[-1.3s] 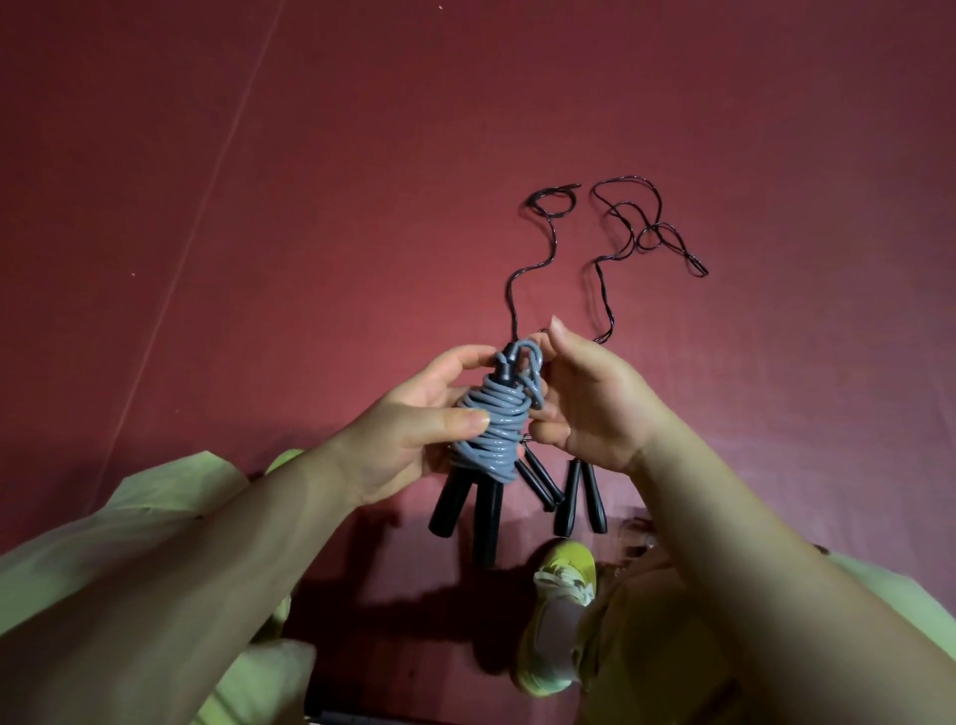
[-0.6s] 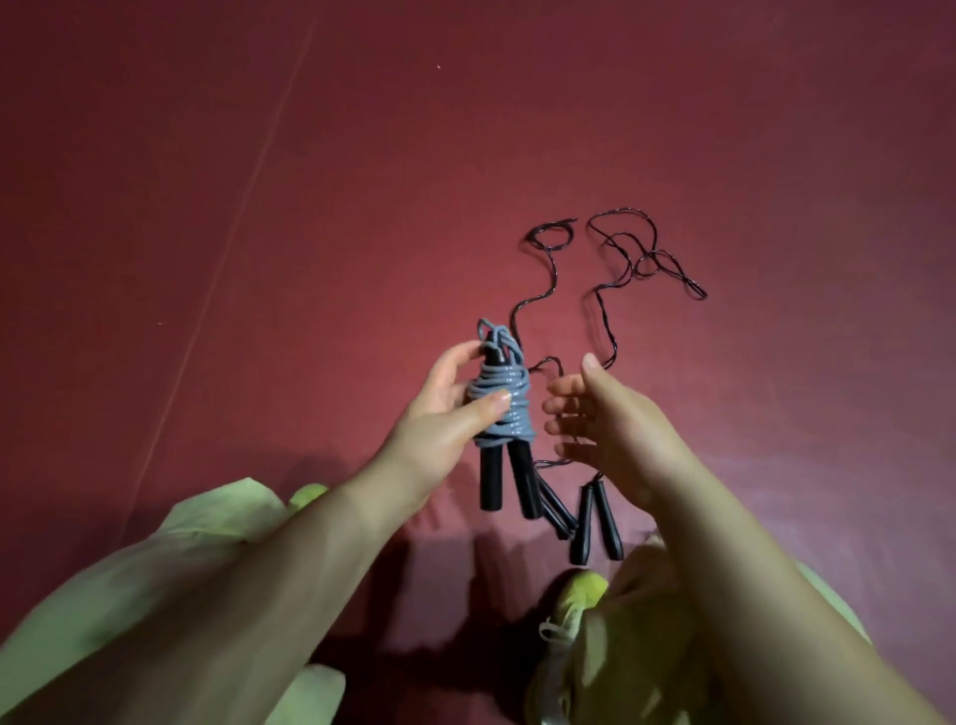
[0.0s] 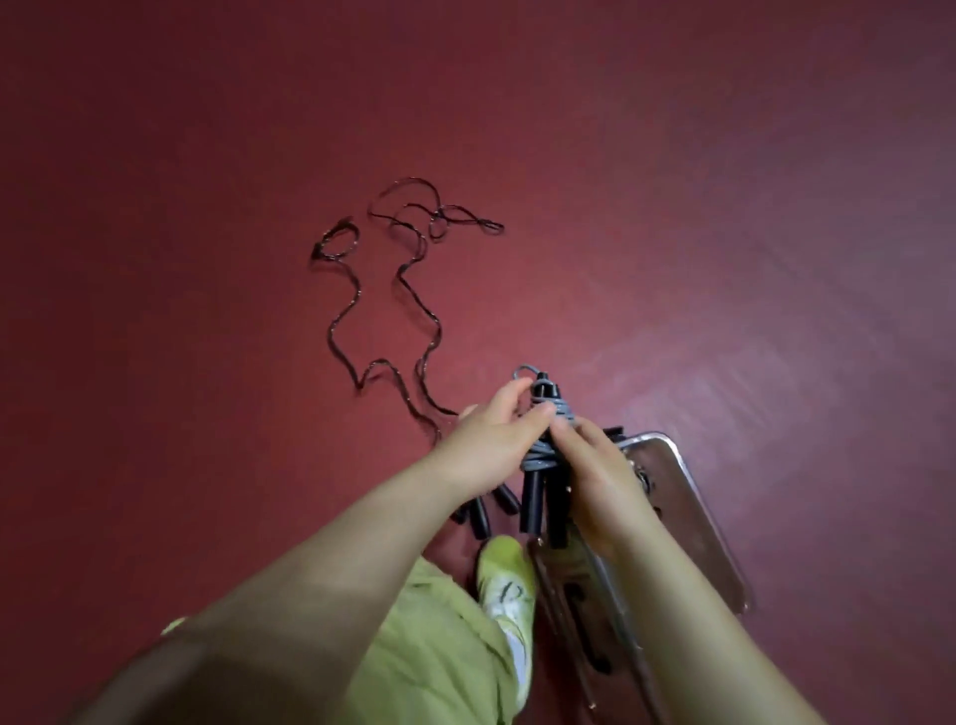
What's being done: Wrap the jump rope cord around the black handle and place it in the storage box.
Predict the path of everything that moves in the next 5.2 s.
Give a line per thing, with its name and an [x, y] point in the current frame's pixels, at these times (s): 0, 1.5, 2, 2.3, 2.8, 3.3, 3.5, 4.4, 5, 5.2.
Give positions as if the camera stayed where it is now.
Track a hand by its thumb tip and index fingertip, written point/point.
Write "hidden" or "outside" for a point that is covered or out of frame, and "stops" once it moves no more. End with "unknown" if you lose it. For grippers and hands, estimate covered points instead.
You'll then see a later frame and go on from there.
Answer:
gray-corded jump rope with black handles: [545, 445] [615, 490] [615, 490] [615, 490] hidden hidden hidden hidden hidden hidden
black jump rope with flared black handles: [502, 495] [502, 495] [446, 513] [395, 492] [236, 463] [198, 514] [202, 532] [280, 504] [199, 463] [235, 475]
left hand: [563, 405]/[539, 379] [395, 437]/[395, 431] [378, 462]/[381, 460] [335, 448]/[340, 443] [201, 459]/[207, 441] [122, 555]/[115, 559] [107, 572]/[117, 565] [151, 538]/[172, 538] [70, 502]/[139, 433] [167, 520]/[175, 479]
right hand: [549, 421]/[537, 430] [440, 449]/[437, 451] [413, 447]/[419, 454] [382, 426]/[376, 438] [225, 322]/[217, 347] [53, 470]/[73, 437] [31, 482]/[53, 480] [183, 438]/[182, 468] [59, 490]/[111, 548] [139, 514]/[164, 514]

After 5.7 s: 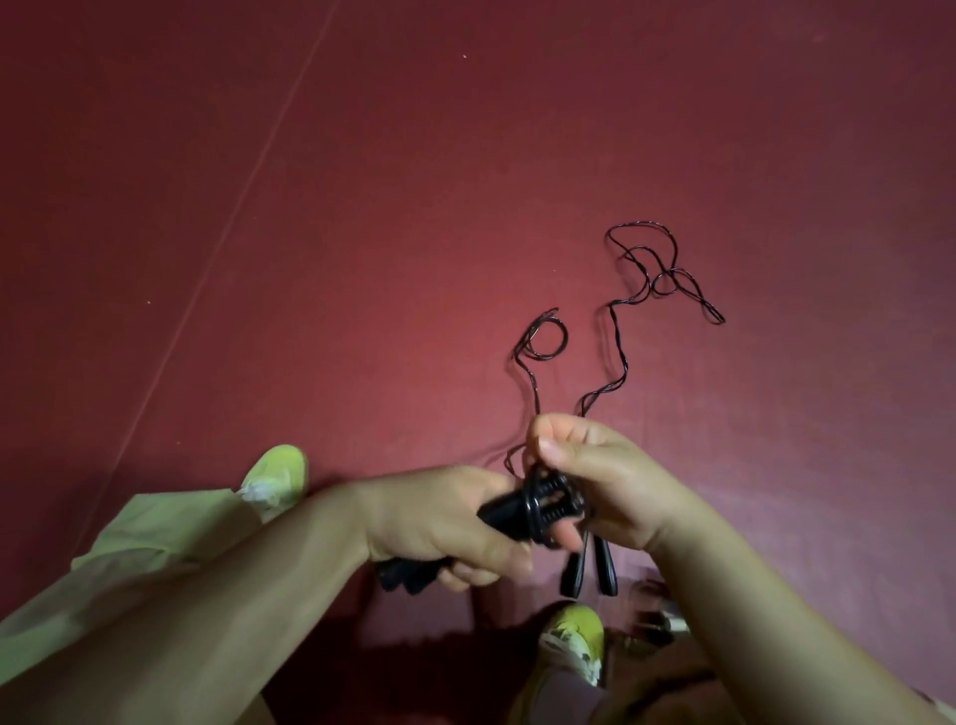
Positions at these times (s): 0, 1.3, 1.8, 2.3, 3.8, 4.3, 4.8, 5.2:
black jump rope with flared black handles: [520, 513] [473, 431] [483, 465] [525, 511] [474, 444] [505, 449] [493, 442] [496, 438]
left hand: [532, 568]/[580, 546] [494, 430]/[492, 461] [496, 481]/[482, 496] [534, 524]/[514, 534] [493, 454]/[437, 457] [514, 444]/[511, 506] [482, 421]/[488, 493] [481, 437]/[450, 468]
right hand: [527, 442]/[538, 464] [493, 413]/[529, 465] [511, 481]/[519, 490] [515, 471]/[538, 472] [493, 412]/[501, 464] [519, 426]/[520, 445] [509, 414]/[512, 450] [505, 415]/[479, 466]

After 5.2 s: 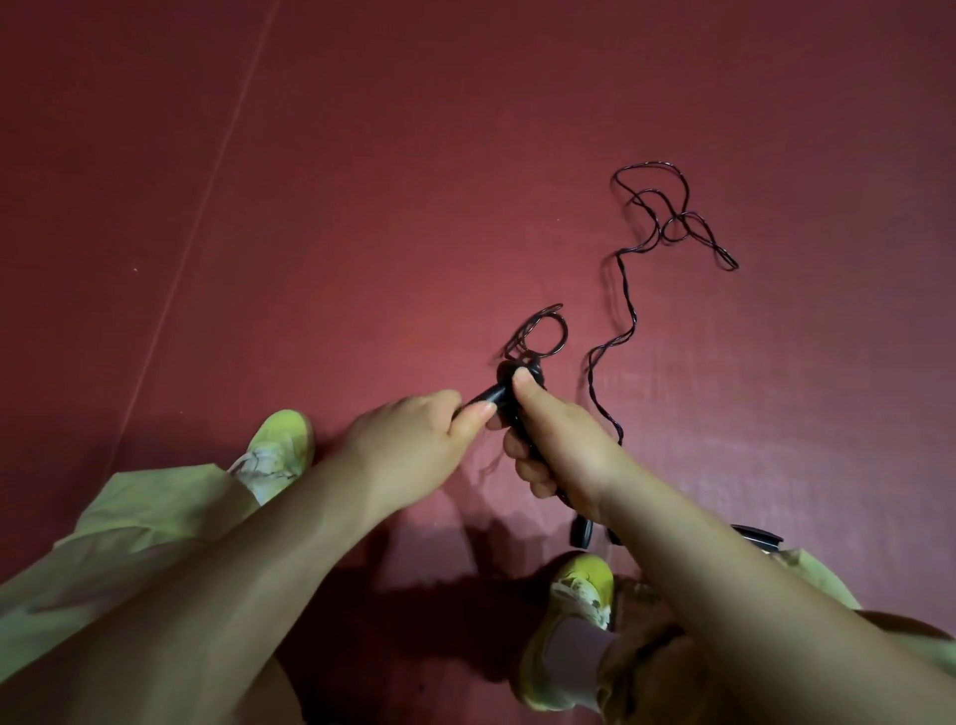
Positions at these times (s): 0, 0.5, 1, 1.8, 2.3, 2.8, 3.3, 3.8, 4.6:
black jump rope with flared black handles: [503, 395] [522, 410] [513, 401] [520, 403] [525, 402] [504, 399] [506, 402] [529, 413] [509, 399]
left hand: [487, 394]/[456, 427] [521, 422]/[501, 445] [491, 380]/[507, 457] [505, 410]/[469, 445] unknown
right hand: [512, 370]/[486, 425] [522, 369]/[534, 419] [525, 342]/[530, 418] [519, 370]/[526, 416] [535, 357]/[499, 410] [529, 359]/[533, 435] [512, 359]/[499, 429] [529, 379]/[508, 418] [530, 355]/[537, 428]

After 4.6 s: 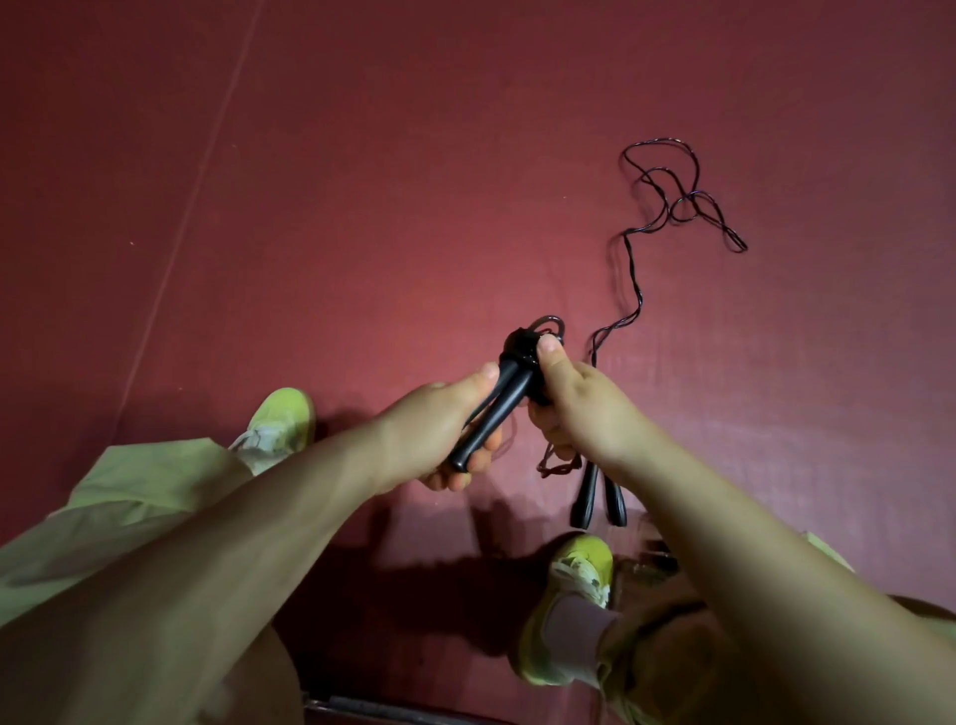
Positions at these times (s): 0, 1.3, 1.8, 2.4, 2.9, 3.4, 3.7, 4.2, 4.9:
black jump rope with flared black handles: [514, 374] [525, 366] [516, 357] [522, 377] [548, 376] [515, 371] [509, 373] [511, 385] [539, 370]
left hand: [497, 360]/[502, 439] [493, 352]/[534, 447] [493, 349]/[505, 430] [512, 387]/[485, 406] [519, 389]/[524, 442] [497, 380]/[504, 442] [488, 369]/[505, 433] [494, 388]/[477, 425] [510, 369]/[554, 444]
right hand: [536, 330]/[543, 404] [529, 322]/[502, 400] [539, 327]/[538, 410] [507, 343]/[516, 403] unknown

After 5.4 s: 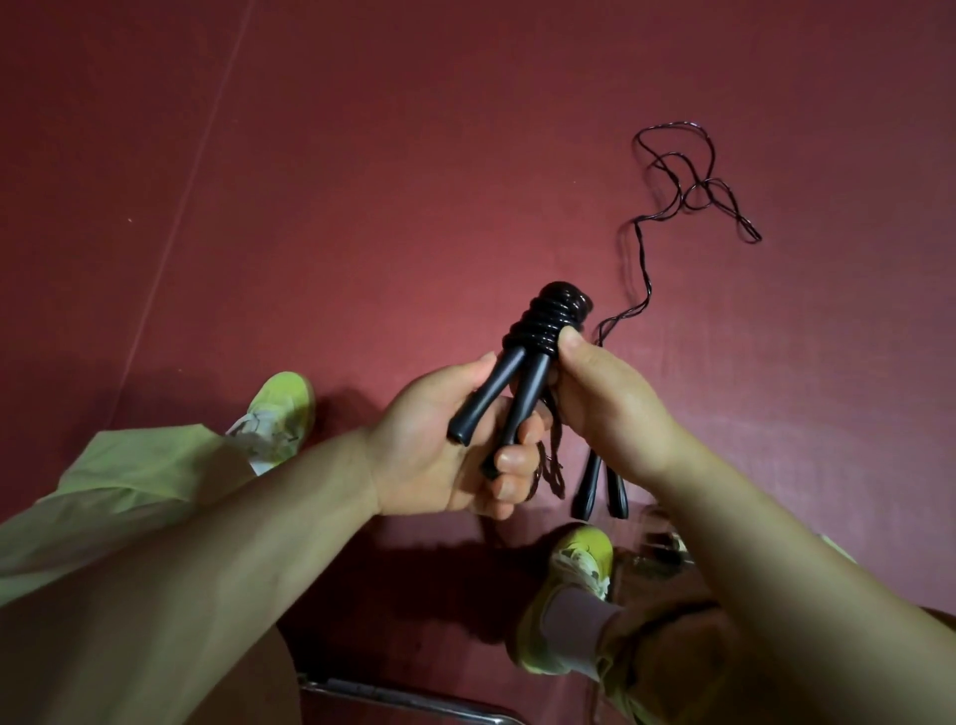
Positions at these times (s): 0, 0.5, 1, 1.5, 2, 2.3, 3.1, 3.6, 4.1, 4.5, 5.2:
black jump rope with flared black handles: [535, 344] [519, 360] [524, 355] [537, 355] [555, 343] [532, 333] [546, 346] [550, 360] [570, 349] [541, 350] [529, 378]
left hand: [504, 356]/[529, 444] [495, 355]/[516, 437] [496, 362]/[490, 410] [534, 388]/[501, 411] [513, 330]/[561, 446] [524, 353]/[519, 423] [516, 360]/[534, 435] [534, 416]/[505, 420] [510, 359]/[588, 470] [515, 360]/[539, 449] [511, 394]/[496, 452]

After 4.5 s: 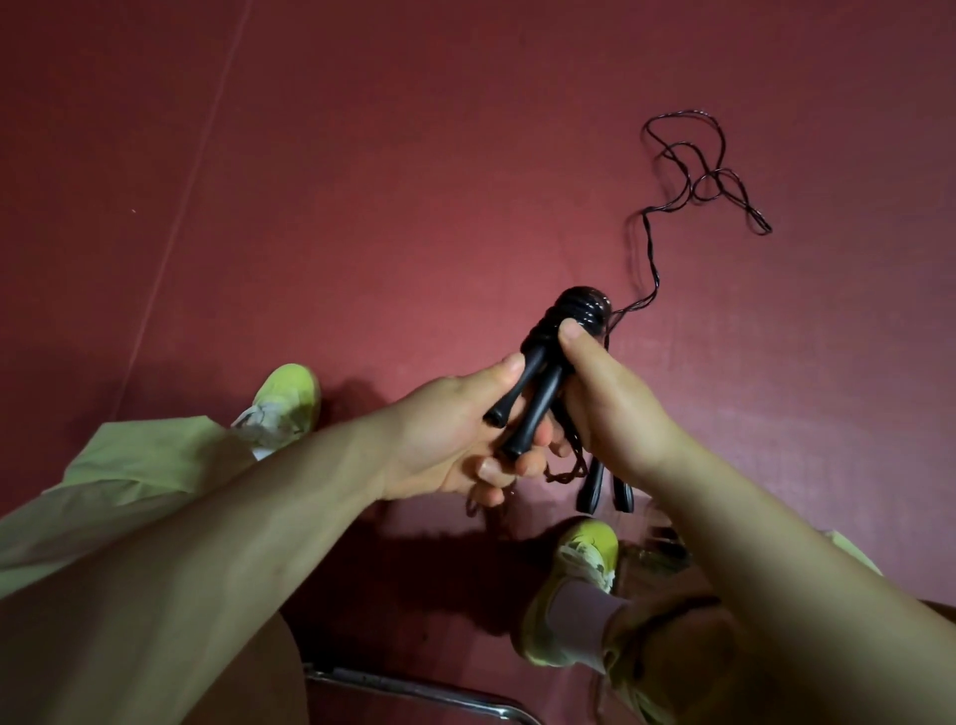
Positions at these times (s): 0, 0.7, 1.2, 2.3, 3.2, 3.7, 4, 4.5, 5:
black jump rope with flared black handles: [553, 341] [539, 370] [552, 351] [529, 351] [535, 343] [546, 350] [566, 345] [530, 337] [525, 337]
left hand: [526, 352]/[550, 442] [521, 386]/[505, 444] [573, 434]/[553, 443] [525, 424]/[494, 425] [510, 348]/[505, 413] [532, 393]/[493, 409] [520, 341]/[594, 452] [504, 336]/[528, 408] [498, 335]/[519, 409]
right hand: [541, 314]/[513, 401] [530, 345]/[531, 420] [538, 362]/[517, 385] [529, 344]/[552, 401] [539, 342]/[517, 411] [529, 354]/[522, 405] [557, 371]/[524, 385] [539, 322]/[512, 414] [539, 333]/[549, 417]

